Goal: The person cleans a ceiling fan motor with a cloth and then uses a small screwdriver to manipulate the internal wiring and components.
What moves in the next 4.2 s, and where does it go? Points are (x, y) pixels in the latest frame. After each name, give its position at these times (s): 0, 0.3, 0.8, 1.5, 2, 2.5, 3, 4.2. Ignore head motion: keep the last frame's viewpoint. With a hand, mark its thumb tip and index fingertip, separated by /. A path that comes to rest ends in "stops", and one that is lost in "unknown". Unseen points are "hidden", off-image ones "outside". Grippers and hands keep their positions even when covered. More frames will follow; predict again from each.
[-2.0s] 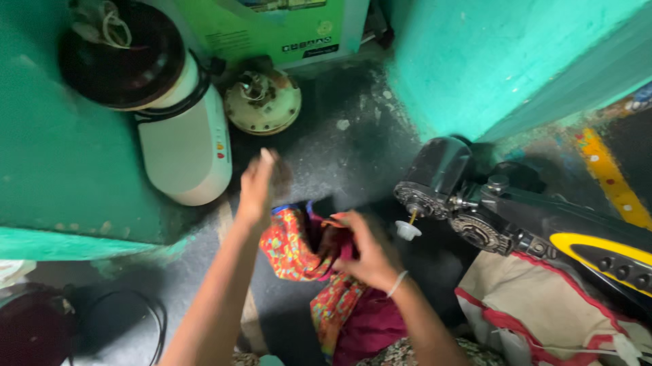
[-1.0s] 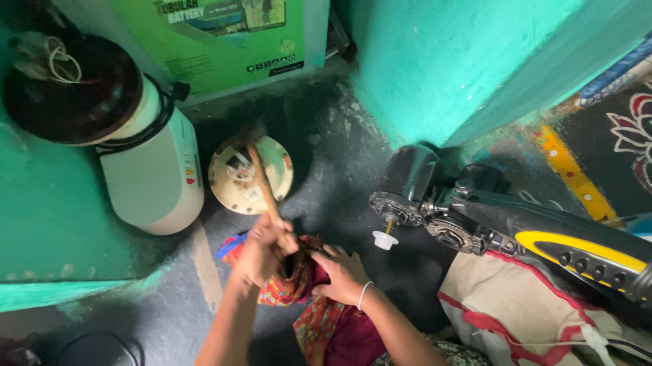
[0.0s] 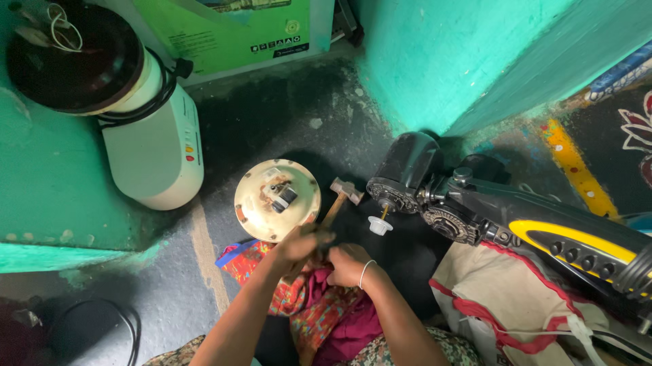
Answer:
wooden-handled hammer: (334, 210) (329, 207) (303, 272) (319, 255) (313, 252) (320, 264) (310, 236) (319, 211)
magenta and floral cloth: (321, 303) (331, 293) (346, 276) (343, 269) (368, 254) (365, 264) (356, 245) (324, 243)
left hand: (328, 240)/(327, 238) (329, 221)/(324, 216) (309, 277)/(309, 261) (318, 266)/(312, 258) (316, 261)/(308, 256) (323, 271)/(317, 257) (311, 249)/(311, 255) (315, 258)/(306, 240)
right hand: (333, 280)/(338, 268) (346, 266)/(342, 258) (311, 233)/(325, 214) (360, 207)/(352, 221) (376, 210)/(377, 212) (335, 217)/(340, 216) (374, 208)/(356, 198) (357, 221)/(347, 211)

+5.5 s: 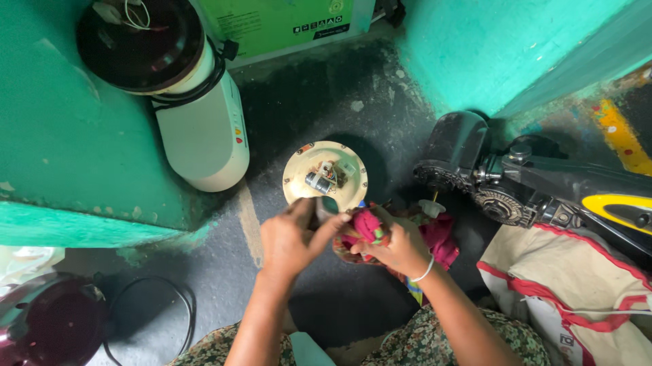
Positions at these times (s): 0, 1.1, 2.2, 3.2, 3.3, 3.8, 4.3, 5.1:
cream ceiling fan motor: (325, 178) (325, 178) (325, 178) (324, 180) (325, 182) (319, 218) (307, 221) (313, 222)
wooden-handled hammer: (339, 230) (316, 205) (486, 154) (491, 161) stops
magenta and floral cloth: (392, 239) (406, 238) (400, 248) (401, 253) (402, 256) (414, 265) (401, 237) (414, 265)
left hand: (345, 218)/(315, 217) (267, 183)/(260, 197) (470, 165)/(460, 165) (333, 177)/(318, 158) (327, 180)/(326, 168) (325, 243)/(280, 194) (331, 258)/(289, 198) (334, 260)/(291, 200)
right hand: (352, 252)/(369, 207) (425, 193)/(422, 218) (343, 245)/(348, 225) (358, 249)/(354, 219) (358, 249)/(355, 220) (382, 237)/(377, 216) (337, 214)/(332, 190) (369, 255)/(354, 237)

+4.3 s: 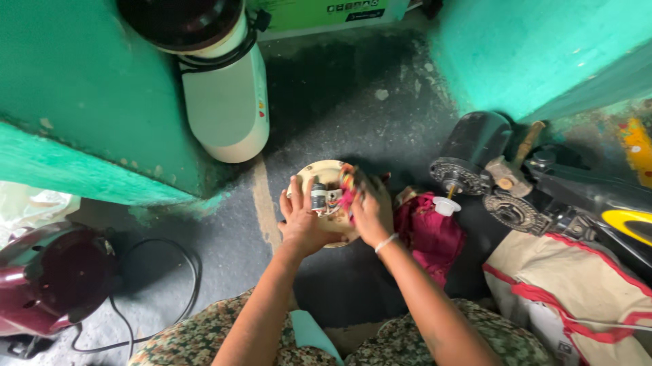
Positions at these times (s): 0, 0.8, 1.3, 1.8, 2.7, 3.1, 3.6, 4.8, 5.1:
magenta and floral cloth: (418, 229) (427, 257) (406, 218) (418, 280) (418, 223) (417, 270) (412, 247) (378, 280) (379, 268)
left hand: (346, 241)/(311, 177) (349, 243)/(313, 178) (349, 244)/(313, 178) (351, 240)/(312, 180) (350, 242)/(311, 182) (338, 256)/(311, 205) (323, 248)/(312, 178) (345, 237)/(322, 174) (350, 238)/(320, 176)
right hand: (355, 199)/(354, 175) (382, 243)/(370, 223) (350, 174)/(345, 154) (369, 248)/(372, 234) (363, 209)/(362, 193) (380, 234)/(381, 225) (350, 189)/(337, 170) (352, 227)/(363, 215) (374, 193)/(376, 179)

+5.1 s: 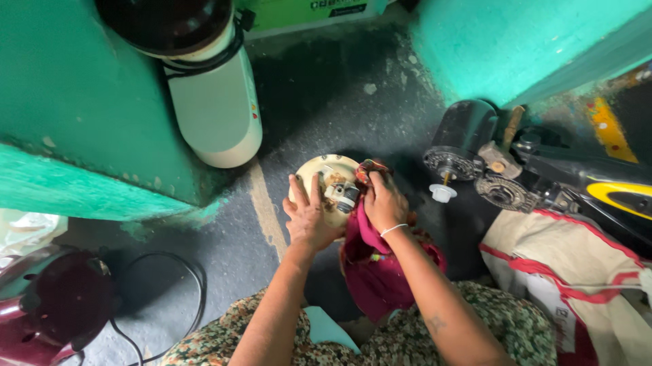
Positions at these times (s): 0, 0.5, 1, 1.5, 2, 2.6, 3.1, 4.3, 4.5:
magenta and floral cloth: (382, 259) (373, 283) (380, 263) (382, 262) (381, 260) (392, 281) (391, 259) (396, 258) (388, 253)
left hand: (352, 234)/(315, 175) (355, 233)/(314, 173) (351, 235)/(315, 174) (352, 236)/(315, 175) (355, 225)/(308, 178) (339, 230)/(295, 194) (334, 207)/(294, 194) (338, 198)/(299, 185) (341, 198)/(300, 184)
right hand: (370, 186)/(371, 172) (373, 226)/(367, 228) (377, 200)/(376, 189) (376, 189)/(376, 178) (375, 206)/(376, 193) (350, 254)/(343, 245) (380, 201)/(379, 182) (365, 208)/(362, 193) (380, 192)/(381, 178)

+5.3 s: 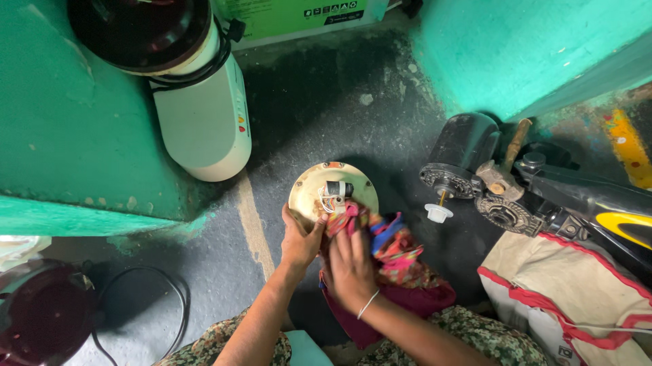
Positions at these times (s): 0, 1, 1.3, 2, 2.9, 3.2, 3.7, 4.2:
magenta and floral cloth: (389, 269) (377, 278) (388, 274) (355, 280) (379, 268) (380, 254) (380, 251) (398, 261)
left hand: (327, 217)/(287, 200) (331, 216)/(292, 204) (296, 204)/(297, 206) (267, 208)/(302, 205) (329, 217)/(300, 199) (330, 216)/(299, 197) (328, 214)/(300, 196) (326, 213)/(305, 199)
right hand: (329, 261)/(337, 234) (358, 223)/(362, 199) (341, 249)/(341, 236) (297, 229)/(291, 209) (336, 170)/(350, 166) (321, 171)/(320, 172) (328, 171)/(331, 170) (339, 254)/(337, 250)

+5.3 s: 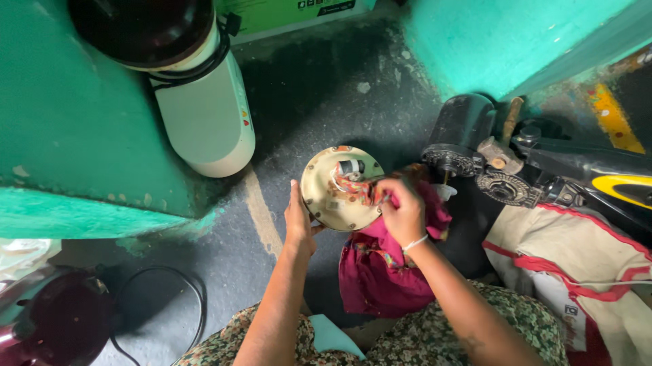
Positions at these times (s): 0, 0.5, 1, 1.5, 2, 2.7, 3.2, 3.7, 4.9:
magenta and floral cloth: (387, 259) (371, 257) (381, 241) (388, 219) (391, 249) (375, 280) (393, 263) stops
left hand: (293, 183)/(312, 186) (302, 193)/(310, 191) (314, 191)/(304, 190) (336, 197)/(302, 180) stops
right hand: (385, 200)/(378, 190) (320, 207)/(318, 191) (398, 174)/(414, 155) (354, 153)/(352, 138) (375, 228)/(371, 209) (410, 252)/(421, 250) (410, 183)/(408, 178) (375, 180)/(377, 159) (386, 178)/(395, 160)

